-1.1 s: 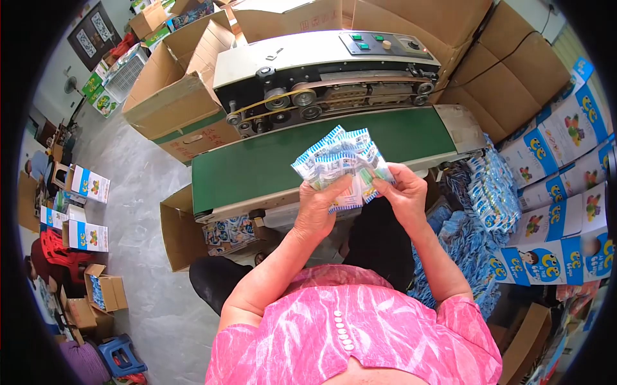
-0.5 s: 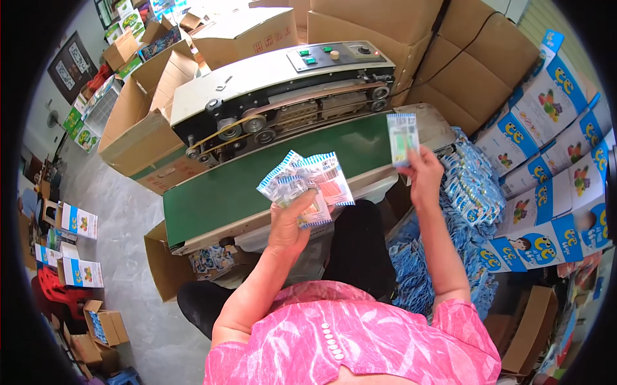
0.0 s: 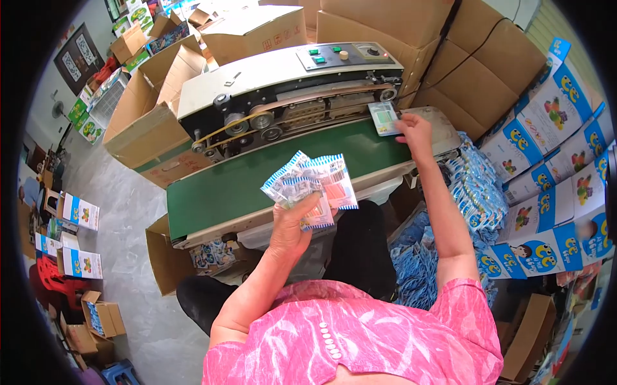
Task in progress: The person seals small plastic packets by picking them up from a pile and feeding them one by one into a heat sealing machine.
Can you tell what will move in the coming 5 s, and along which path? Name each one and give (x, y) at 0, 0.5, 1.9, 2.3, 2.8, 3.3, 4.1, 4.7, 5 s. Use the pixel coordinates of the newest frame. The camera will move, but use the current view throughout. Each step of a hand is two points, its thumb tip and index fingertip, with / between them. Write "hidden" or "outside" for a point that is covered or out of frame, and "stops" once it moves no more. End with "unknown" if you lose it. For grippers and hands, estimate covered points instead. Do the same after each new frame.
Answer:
bunch of blue-striped plastic packets: (302, 187) (312, 179) (320, 183) (322, 184) (317, 176) (319, 180) hidden hidden hidden
small packet with green contents: (385, 118) (322, 130) hidden hidden hidden hidden hidden hidden hidden
small packet with pink contents: (335, 181) (398, 135) hidden hidden hidden hidden hidden hidden hidden
small packet with pink contents: hidden (372, 126) (331, 128) (331, 128) (331, 128) (331, 128) hidden hidden hidden
small packet with orange and yellow contents: hidden hidden (374, 148) (392, 116) (335, 128) (335, 128) hidden hidden hidden
small packet with pink and orange contents: hidden hidden hidden hidden hidden (409, 114) (190, 175) hidden hidden
small packet with pink contents: hidden hidden hidden hidden hidden (333, 190) (323, 129) stops
blue-edged packet with multicolored contents: hidden hidden hidden hidden hidden hidden (402, 130) (305, 145) (305, 145)
blue-edged packet with green contents: hidden hidden hidden hidden hidden hidden (320, 169) (330, 174) (403, 124)
left hand: (318, 196)/(314, 180) (333, 182)/(329, 167) (337, 194)/(339, 175) (338, 193)/(333, 176) (322, 182)/(321, 170) (334, 184)/(333, 174) (327, 164)/(334, 159) (327, 172)/(333, 164) (340, 183)/(339, 170)
right hand: (397, 122)/(398, 119) (393, 149)/(390, 144) (384, 154)/(378, 151) (394, 116)/(394, 120) (343, 188)/(335, 181) (411, 118)/(408, 121) (398, 138)/(394, 137) (361, 162)/(360, 158) (399, 135)/(394, 135)

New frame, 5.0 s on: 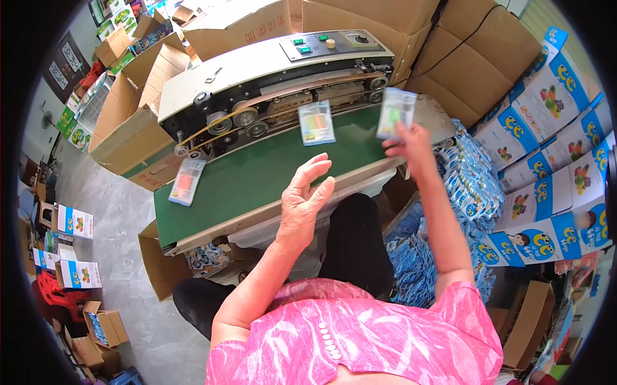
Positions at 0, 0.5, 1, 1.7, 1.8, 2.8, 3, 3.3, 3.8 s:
blue-edged packet with multicolored contents: (316, 123) (316, 123) (316, 123) (184, 181) (173, 181) (284, 204) (276, 211) (282, 198) (302, 201)
blue-edged packet with green contents: (396, 115) (365, 109) (365, 109) (365, 109) (209, 167) (325, 180) (332, 191) (373, 151) (381, 108)
left hand: (330, 181)/(329, 166) (334, 199)/(335, 185) (319, 215)/(319, 208) (203, 192)/(182, 182) (200, 189)/(180, 180) (281, 220)/(288, 208) (296, 220)/(295, 206) (300, 211)/(301, 199) (305, 209)/(310, 202)
right hand: (392, 126)/(387, 126) (398, 127)/(400, 131) (396, 256)/(389, 242) (393, 251)/(393, 249) (394, 251)/(393, 248) (303, 216)/(297, 203) (317, 212)/(313, 204) (372, 160)/(366, 158) (385, 107)/(383, 109)

